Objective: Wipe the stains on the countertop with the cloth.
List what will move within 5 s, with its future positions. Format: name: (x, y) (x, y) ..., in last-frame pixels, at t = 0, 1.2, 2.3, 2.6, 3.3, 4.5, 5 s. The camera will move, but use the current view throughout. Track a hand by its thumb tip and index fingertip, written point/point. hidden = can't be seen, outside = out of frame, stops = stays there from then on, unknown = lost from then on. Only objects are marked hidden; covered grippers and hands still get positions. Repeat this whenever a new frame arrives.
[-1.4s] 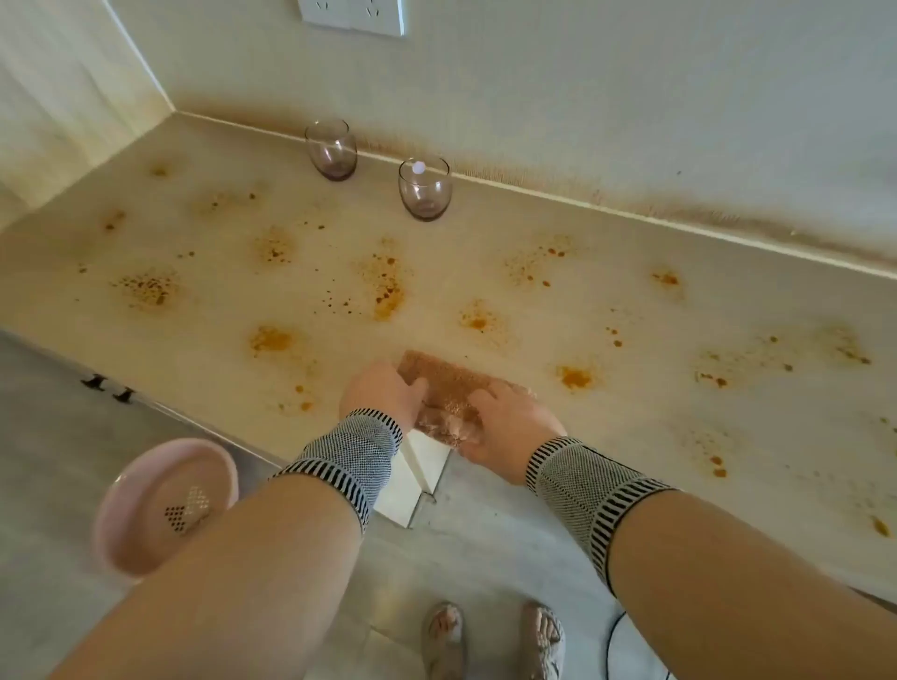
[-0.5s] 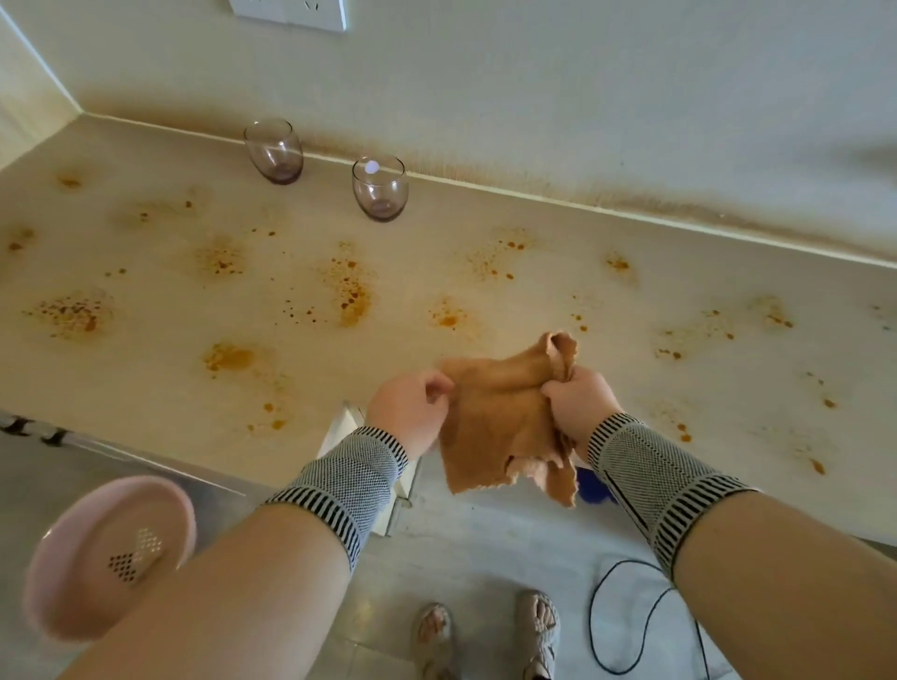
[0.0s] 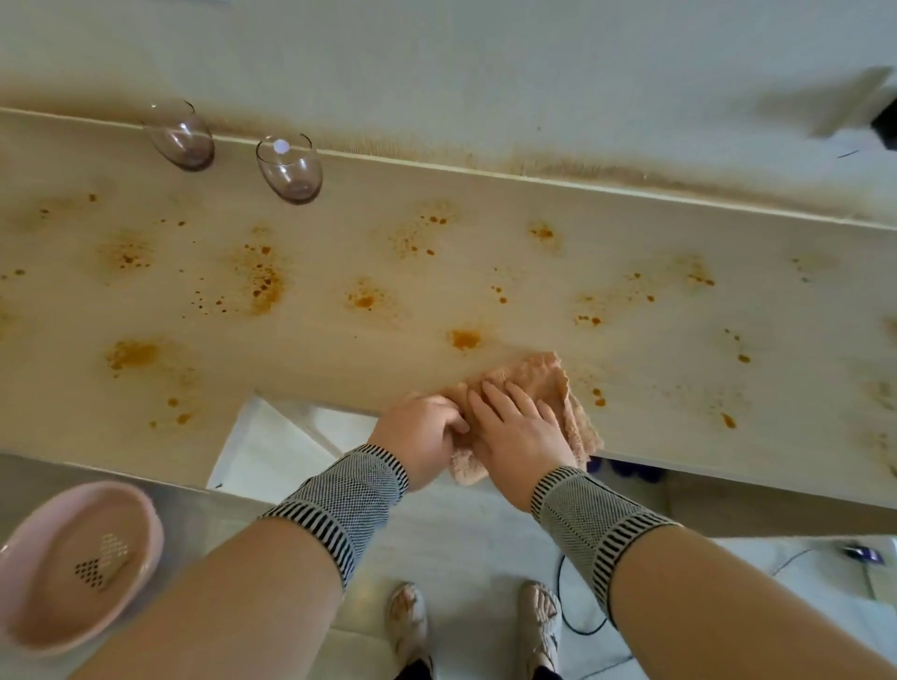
orange-brown cleaning cloth: (524, 415) (610, 428) (628, 434) (726, 446) (826, 452) (763, 466) (820, 456)
left hand: (452, 429)/(469, 429) (551, 452)/(548, 412) (554, 442)/(553, 415) (571, 438)/(558, 403) (684, 452)/(657, 407) (709, 470)/(690, 431) (725, 453)/(705, 416)
right hand: (473, 432)/(470, 382) (568, 422)/(554, 391) (582, 428)/(583, 384) (715, 458)/(696, 402) (812, 458)/(795, 414) (734, 480)/(715, 420) (785, 477)/(774, 413)

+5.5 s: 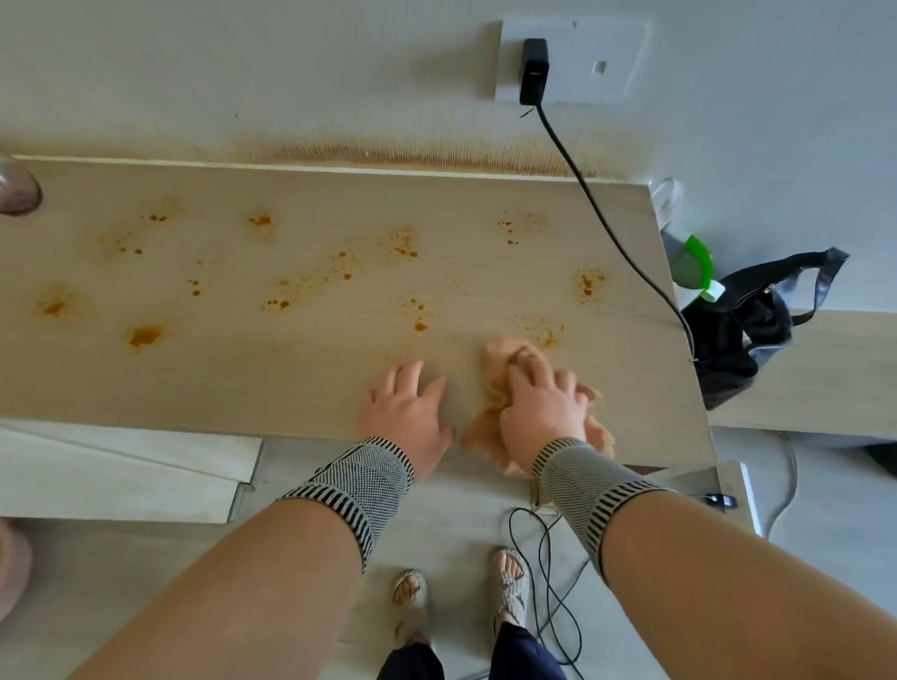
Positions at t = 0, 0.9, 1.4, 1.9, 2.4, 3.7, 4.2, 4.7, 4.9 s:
orange-brown cleaning cloth: (535, 407) (577, 382) (558, 363) (575, 340) (567, 330) (584, 312) (575, 304) (556, 299) (473, 327)
left hand: (450, 422)/(442, 375) (458, 411)/(444, 351) (449, 394)/(429, 327) (463, 371)/(443, 307) (470, 363)/(450, 305) (463, 351)/(440, 299) (464, 347)/(434, 295) (418, 349)/(376, 299) (409, 355)/(355, 311)
right hand: (513, 404)/(508, 366) (552, 392)/(555, 340) (524, 351)/(538, 313) (551, 328)/(562, 300) (534, 318)/(537, 286) (554, 307)/(575, 279) (539, 297)/(558, 269) (516, 294)/(542, 266) (437, 333)/(423, 297)

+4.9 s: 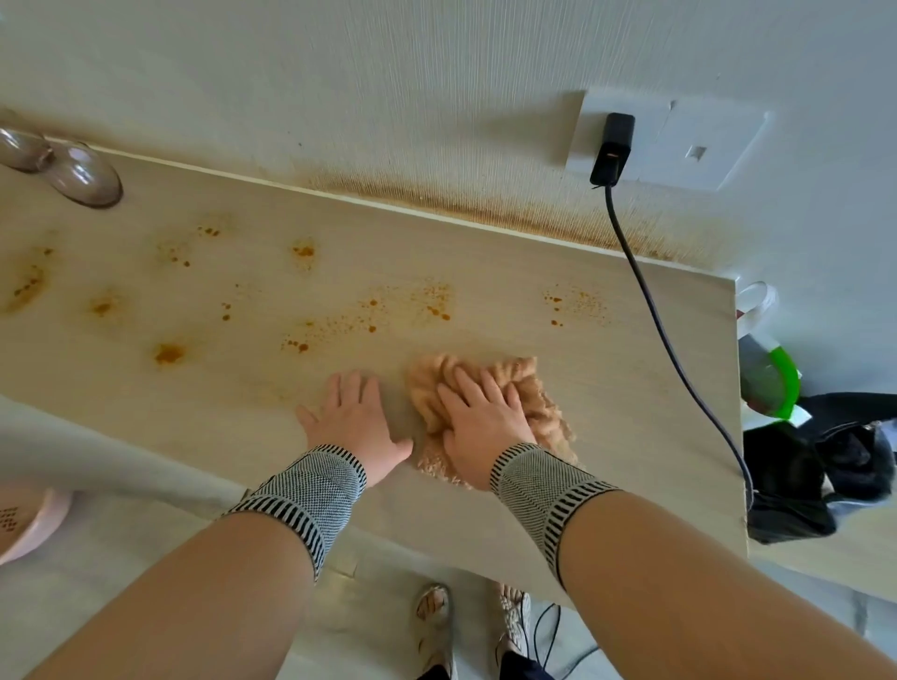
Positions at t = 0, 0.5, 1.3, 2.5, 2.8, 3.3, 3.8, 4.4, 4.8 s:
orange-brown cleaning cloth: (488, 418) (479, 419) (529, 415) (571, 446) (502, 415) (605, 380) (631, 366) (589, 369) (606, 384)
left hand: (413, 433)/(369, 371) (414, 447)/(374, 377) (371, 461)/(334, 392) (379, 453)/(346, 382) (422, 433)/(393, 365) (489, 400)/(464, 341) (519, 381)/(501, 326) (520, 378)/(501, 333) (567, 344)/(567, 319)
right hand: (445, 418)/(442, 371) (438, 421)/(426, 379) (485, 406)/(506, 369) (526, 415)/(576, 389) (456, 413)/(469, 367) (557, 367)/(590, 335) (583, 351)/(614, 322) (543, 362)/(546, 329) (725, 315)/(700, 330)

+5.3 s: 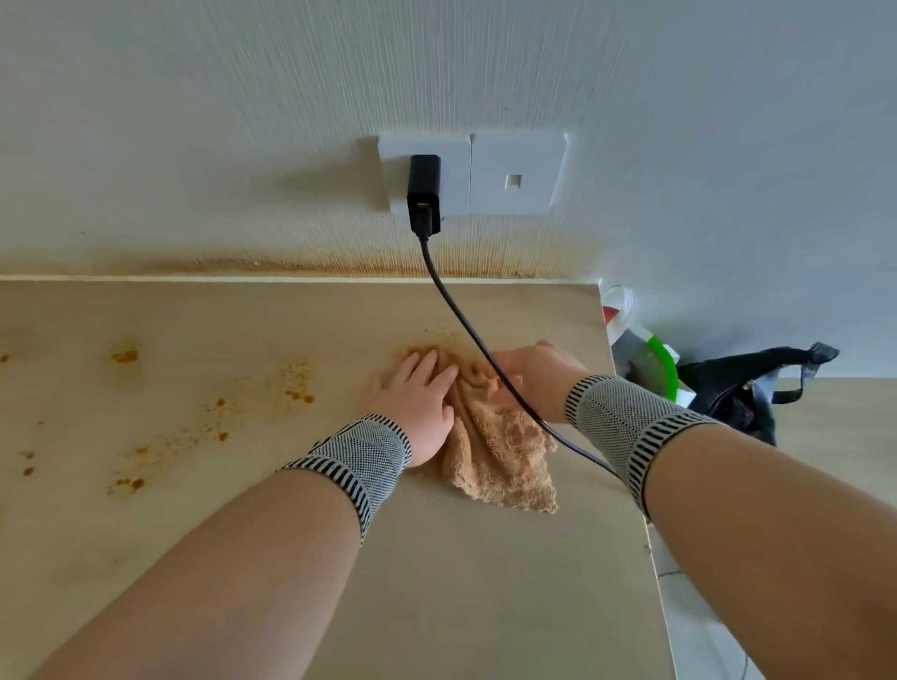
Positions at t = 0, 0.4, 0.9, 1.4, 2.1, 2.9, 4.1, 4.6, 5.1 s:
orange-brown cleaning cloth: (486, 432) (463, 379) (466, 358) (518, 350) (562, 364) (519, 360) (475, 493) (422, 420) (448, 376)
left hand: (450, 396)/(453, 356) (415, 359)/(414, 317) (429, 333)/(424, 301) (415, 343)/(396, 306) (454, 360)/(446, 325) (448, 364)/(457, 320) (356, 466)/(365, 421) (332, 406)/(343, 359) (346, 379)/(360, 351)
right hand: (498, 385)/(486, 375) (484, 350)/(485, 314) (461, 340)/(448, 294) (477, 340)/(468, 303) (529, 351)/(503, 325) (534, 343)/(507, 332) (419, 507)/(441, 451) (374, 419)/(374, 370) (412, 362)/(416, 323)

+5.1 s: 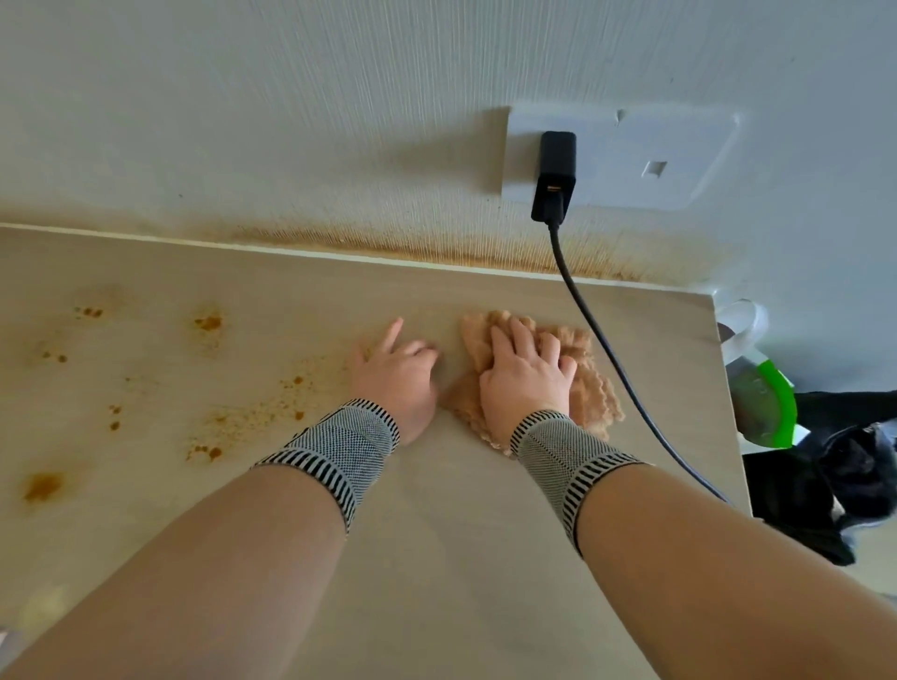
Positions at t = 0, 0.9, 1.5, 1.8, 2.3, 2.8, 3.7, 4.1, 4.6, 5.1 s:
orange-brown cleaning cloth: (533, 381) (496, 341) (471, 332) (489, 329) (462, 328) (558, 349) (668, 369) (665, 350) (649, 362) (572, 431)
left hand: (426, 373)/(439, 343) (371, 318)/(386, 288) (374, 321)/(386, 289) (373, 324)/(385, 290) (371, 320)/(384, 295) (425, 324)/(426, 290) (527, 355)/(520, 315) (576, 346)/(564, 307) (560, 363)/(549, 321) (479, 432)/(466, 374)
right hand: (496, 362)/(501, 320) (471, 308)/(477, 285) (432, 314)/(445, 280) (463, 313)/(468, 277) (436, 312)/(426, 275) (519, 334)/(551, 300) (628, 346)/(678, 330) (634, 331)/(652, 309) (599, 350)/(612, 306) (529, 427)/(517, 377)

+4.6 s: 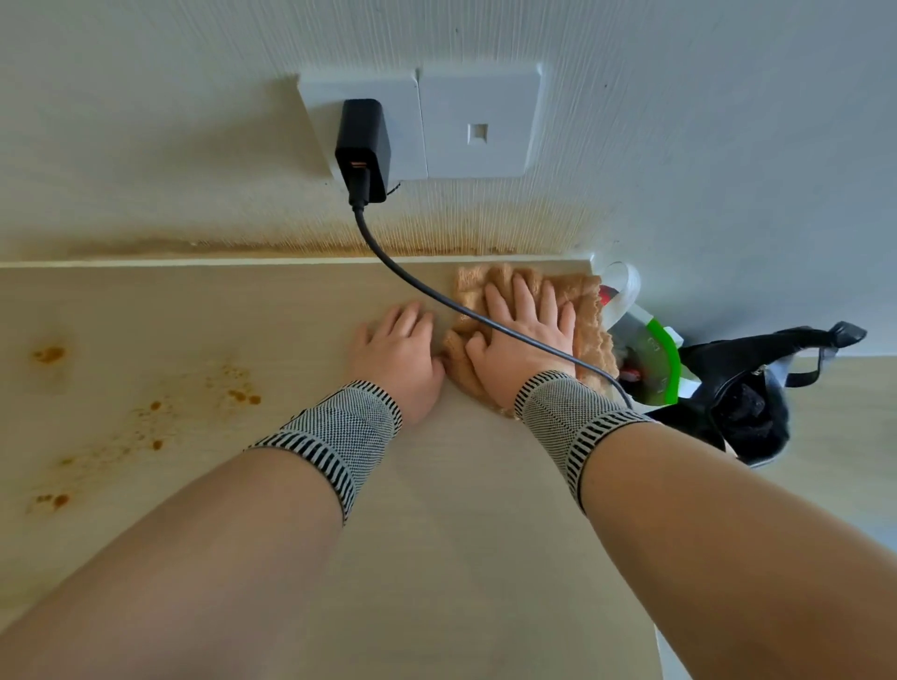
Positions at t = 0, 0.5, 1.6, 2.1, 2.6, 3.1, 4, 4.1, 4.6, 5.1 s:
orange-brown cleaning cloth: (530, 336) (451, 419) (502, 551) (542, 586) (567, 622) (530, 609) (299, 631) (241, 656) (178, 658) (166, 642)
left hand: (438, 349)/(427, 306) (354, 435)/(339, 374) (251, 565)/(263, 482) (402, 585)/(388, 502) (433, 585)/(427, 505) (358, 620)/(350, 542) (162, 651)/(175, 567) (148, 650)/(155, 565) (81, 673)/(95, 583) (22, 668)/(37, 581)
right hand: (477, 330)/(490, 282) (405, 422)/(392, 370) (448, 540)/(498, 481) (481, 580)/(533, 509) (505, 621)/(548, 538) (482, 616)/(492, 531) (235, 642)/(279, 550) (166, 669)/(199, 571) (100, 672)/(148, 575) (93, 650)/(144, 555)

